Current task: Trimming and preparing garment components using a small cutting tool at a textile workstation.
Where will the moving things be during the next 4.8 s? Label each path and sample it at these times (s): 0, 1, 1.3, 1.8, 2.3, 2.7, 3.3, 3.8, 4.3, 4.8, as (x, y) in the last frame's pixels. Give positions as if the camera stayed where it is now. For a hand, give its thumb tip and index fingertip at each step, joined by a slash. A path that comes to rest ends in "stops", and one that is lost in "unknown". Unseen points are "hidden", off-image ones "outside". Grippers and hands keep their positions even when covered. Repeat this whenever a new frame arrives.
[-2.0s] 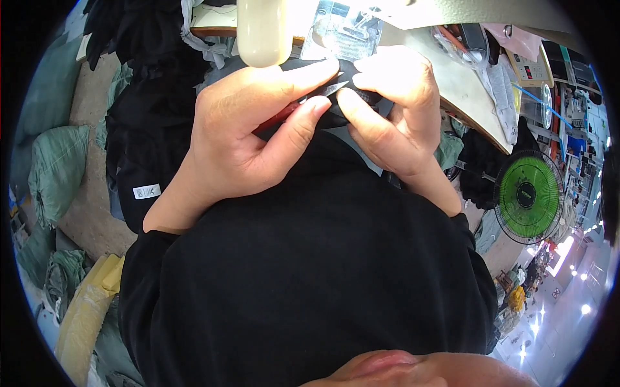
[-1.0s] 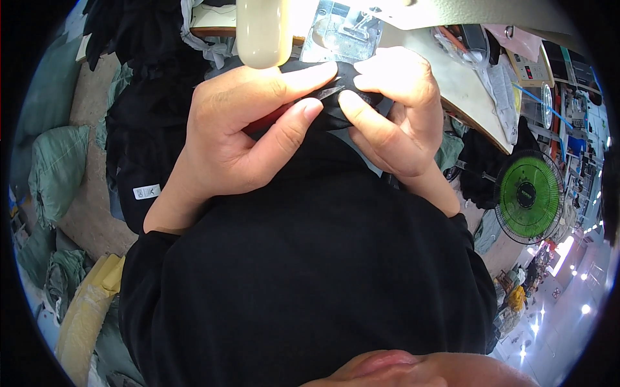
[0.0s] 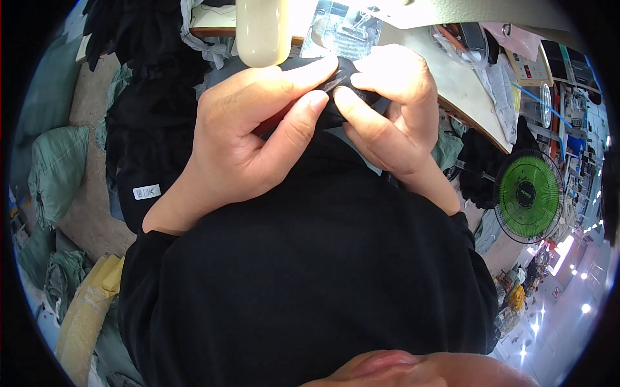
red-handled thread snips: (293, 104) (307, 75) (297, 106) (291, 56) (282, 69) (319, 107) (329, 115) (293, 98) (299, 107) (298, 106)
black garment: (331, 111) (323, 105) (332, 111) (320, 102) (324, 102) (360, 120) (373, 121) (345, 106) (338, 113) (336, 117)
left hand: (315, 101)/(329, 70) (297, 94)/(315, 77) (317, 100)/(335, 69) (283, 78)/(293, 53) (298, 85)/(309, 56) (334, 111)/(353, 80) (353, 115)/(373, 84) (307, 102)/(300, 65) (316, 115)/(318, 73) (311, 111)/(317, 78)
right hand: (351, 104)/(336, 94) (343, 104)/(333, 95) (347, 103)/(334, 96) (343, 111)/(344, 98) (348, 114)/(349, 104) (367, 118)/(377, 112) (379, 117)/(391, 112) (357, 110)/(363, 96) (343, 121)/(343, 106) (344, 123)/(339, 109)

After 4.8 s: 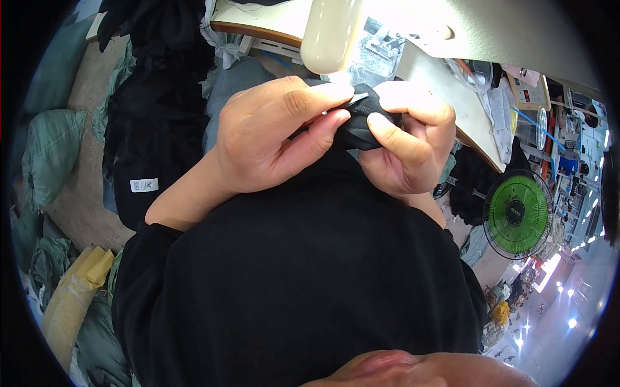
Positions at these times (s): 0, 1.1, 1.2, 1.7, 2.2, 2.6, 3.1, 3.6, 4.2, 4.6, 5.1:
red-handled thread snips: (325, 113) (303, 84) (306, 88) (324, 110) (324, 101) (341, 116) (342, 127) (350, 93) (353, 92) (355, 90) (344, 89)
black garment: (356, 128) (361, 126) (359, 135) (380, 104) (374, 106) (373, 94) (383, 100) (372, 110) (371, 108) stops
left hand: (335, 119)/(347, 89) (286, 80)/(308, 58) (305, 88)/(323, 61) (336, 121)/(354, 77) (338, 112)/(347, 68) (350, 118)/(355, 93) (347, 140)/(383, 98) (336, 90)/(363, 64) (338, 85)/(325, 134) (342, 90)/(325, 135) (338, 93)/(351, 103)
right hand: (358, 134)/(362, 121) (418, 138)/(412, 128) (398, 162)/(397, 157) (408, 75)/(391, 65) (389, 78)/(372, 72) (382, 86)/(366, 73) (400, 92)/(386, 67) (390, 83)/(376, 66) (385, 88)/(373, 64) (381, 90)/(370, 68) (386, 84)/(372, 69)

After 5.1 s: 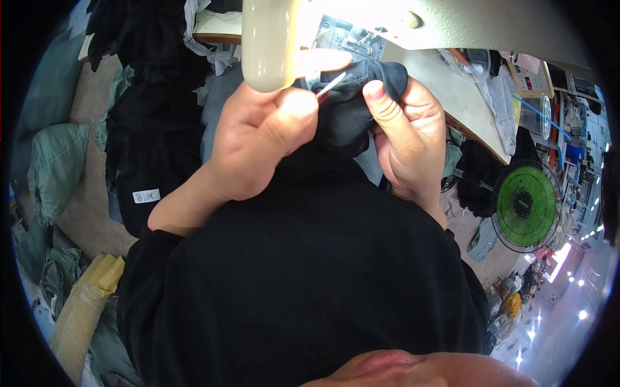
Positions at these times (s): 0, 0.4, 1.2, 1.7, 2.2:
red-handled thread snips: (321, 94) (322, 124) (315, 108) (310, 104) (306, 79)
left hand: (314, 99)/(329, 108) (322, 135)/(344, 86) (324, 114)/(352, 72) (305, 114)/(330, 71) (287, 98)/(308, 63)

